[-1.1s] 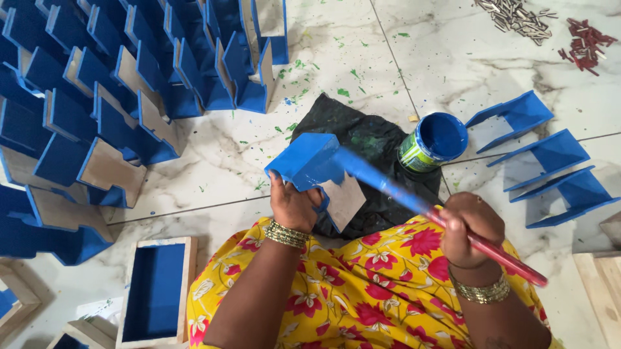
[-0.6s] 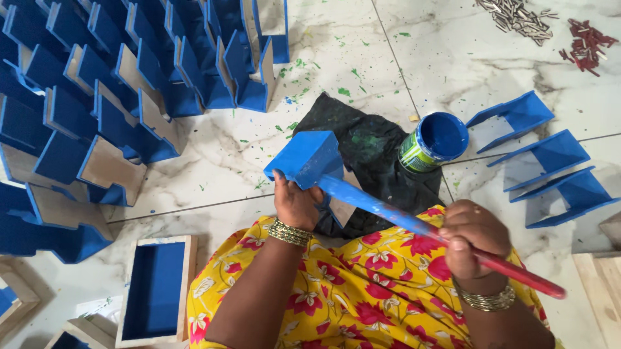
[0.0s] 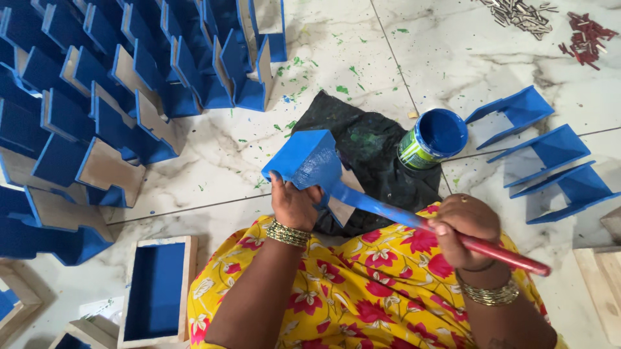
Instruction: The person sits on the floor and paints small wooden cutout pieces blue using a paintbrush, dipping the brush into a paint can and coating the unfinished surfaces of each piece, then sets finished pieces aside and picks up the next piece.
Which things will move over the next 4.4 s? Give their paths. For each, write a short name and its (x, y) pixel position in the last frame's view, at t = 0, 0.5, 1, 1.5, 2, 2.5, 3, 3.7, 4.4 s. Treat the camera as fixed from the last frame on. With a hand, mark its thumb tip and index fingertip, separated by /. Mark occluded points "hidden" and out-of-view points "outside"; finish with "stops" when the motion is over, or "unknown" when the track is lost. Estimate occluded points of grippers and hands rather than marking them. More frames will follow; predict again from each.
partly painted blue wooden cutout holder: (312, 173) (306, 171) (308, 176) (310, 175) (303, 175) (297, 169) (299, 167) stops
red and blue paintbrush: (437, 229) (443, 224) (510, 135) (470, 143) (516, 156) (505, 165) (497, 161) (455, 202) (471, 205)
left hand: (269, 173)/(309, 164) (257, 172)/(300, 161) (259, 177)/(293, 167) (263, 172)/(293, 167) (254, 170)/(281, 162) (249, 168)/(282, 157) (255, 160)/(284, 155) (264, 164)/(285, 153) (264, 167)/(282, 150)
right hand: (438, 221)/(439, 225) (444, 212)/(447, 218) (509, 124)/(505, 134) (458, 132)/(461, 139) (539, 142)/(529, 146) (537, 150)/(526, 156) (533, 150)/(520, 159) (465, 194)/(458, 194) (482, 197)/(476, 196)

